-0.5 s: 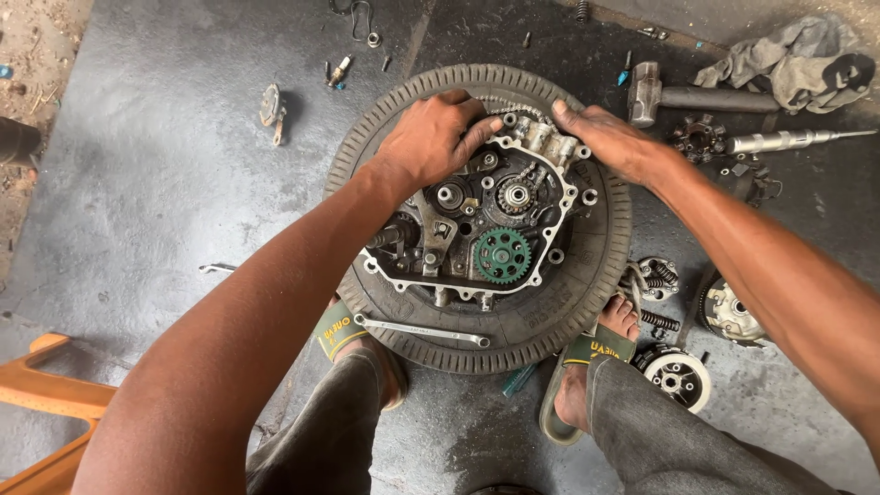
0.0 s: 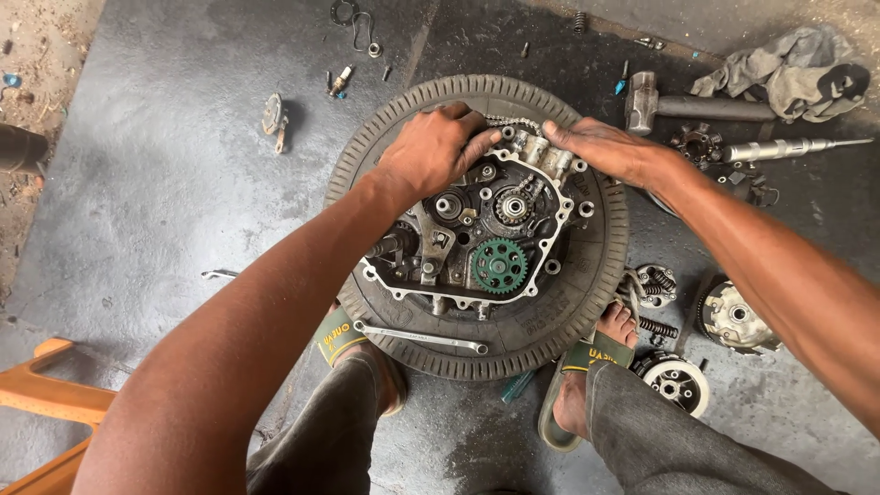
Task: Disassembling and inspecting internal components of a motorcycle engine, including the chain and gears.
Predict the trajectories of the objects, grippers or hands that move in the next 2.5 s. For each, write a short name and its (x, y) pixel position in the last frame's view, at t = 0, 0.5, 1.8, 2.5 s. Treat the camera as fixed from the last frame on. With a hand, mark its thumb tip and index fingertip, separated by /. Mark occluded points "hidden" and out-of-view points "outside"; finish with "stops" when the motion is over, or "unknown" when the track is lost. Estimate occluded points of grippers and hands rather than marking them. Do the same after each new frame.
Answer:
metal timing chain: (514, 121) (534, 96) (578, 43) (586, 36)
left hand: (498, 138)/(480, 128) (517, 120)/(498, 109) (532, 72)/(527, 76) (542, 19)/(531, 29)
right hand: (552, 130)/(566, 143) (554, 121)/(552, 126) (608, 74)/(602, 83) (570, 113)/(579, 102)

